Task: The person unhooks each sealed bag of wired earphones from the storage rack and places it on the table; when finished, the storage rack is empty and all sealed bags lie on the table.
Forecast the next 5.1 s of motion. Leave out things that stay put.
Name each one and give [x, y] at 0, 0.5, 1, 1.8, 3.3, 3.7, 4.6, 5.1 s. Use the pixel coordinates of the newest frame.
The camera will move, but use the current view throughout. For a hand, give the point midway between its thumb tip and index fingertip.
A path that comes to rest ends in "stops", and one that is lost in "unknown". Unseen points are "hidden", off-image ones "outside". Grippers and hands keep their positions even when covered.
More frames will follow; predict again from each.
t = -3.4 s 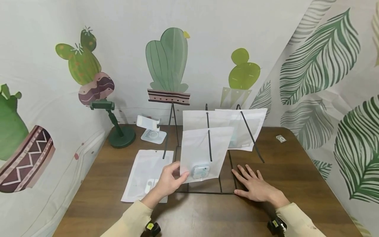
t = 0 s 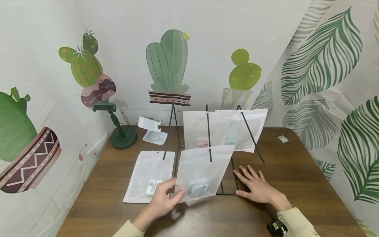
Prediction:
sealed bag of blue earphones: [202, 173] [201, 178] [202, 180] [203, 184] [176, 181] [165, 178] [129, 171] [110, 170]
left hand: [184, 191] [183, 196] [184, 198] [183, 203] [162, 205] [151, 201] [118, 195] [102, 193]

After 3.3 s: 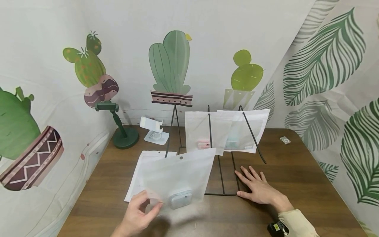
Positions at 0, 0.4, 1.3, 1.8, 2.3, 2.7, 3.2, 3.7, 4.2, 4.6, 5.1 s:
sealed bag of blue earphones: [177, 181] [166, 178] [130, 170] [112, 169] [108, 167] [108, 165] [104, 166] [103, 167] [104, 169] [109, 168] [110, 171]
left hand: [163, 204] [153, 201] [119, 194] [103, 192] [94, 189] [92, 186] [86, 185] [85, 184] [87, 185] [90, 182] [93, 179]

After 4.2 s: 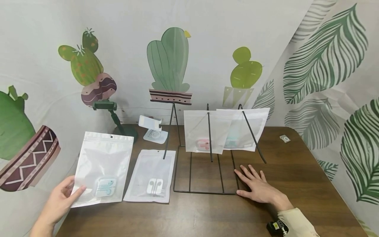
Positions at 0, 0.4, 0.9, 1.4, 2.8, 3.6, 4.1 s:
sealed bag of blue earphones: [102, 169] [107, 168] [108, 170] [110, 173] stops
left hand: [85, 185] [88, 182] [91, 178] [92, 179] [90, 182] [89, 183] [91, 178]

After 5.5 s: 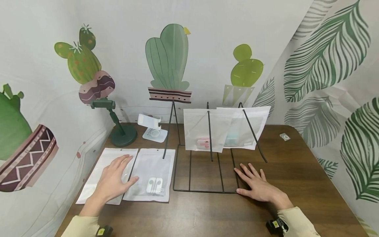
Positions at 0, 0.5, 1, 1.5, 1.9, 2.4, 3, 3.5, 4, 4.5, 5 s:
left hand: [134, 167] [148, 170] [161, 173] [169, 174] [174, 176] stops

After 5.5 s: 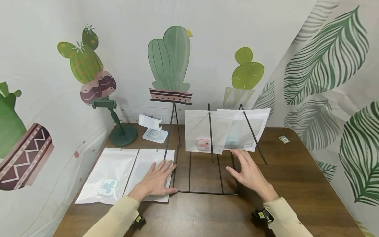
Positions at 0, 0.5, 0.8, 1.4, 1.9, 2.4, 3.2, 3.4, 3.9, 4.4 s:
right hand: [230, 160] [227, 155] [227, 152] [224, 147] [223, 145] [222, 143] [222, 146] [222, 148] [223, 149] [225, 153]

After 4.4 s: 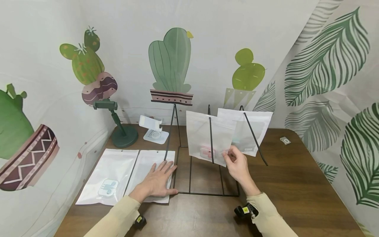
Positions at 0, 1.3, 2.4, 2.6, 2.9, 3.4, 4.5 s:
sealed bag of pink earphones: [210, 138] [210, 145] [210, 152] [211, 153] [211, 155] [211, 158] [213, 165]
right hand: [225, 154] [227, 161] [228, 166] [228, 168] [229, 169] [230, 171] [232, 176]

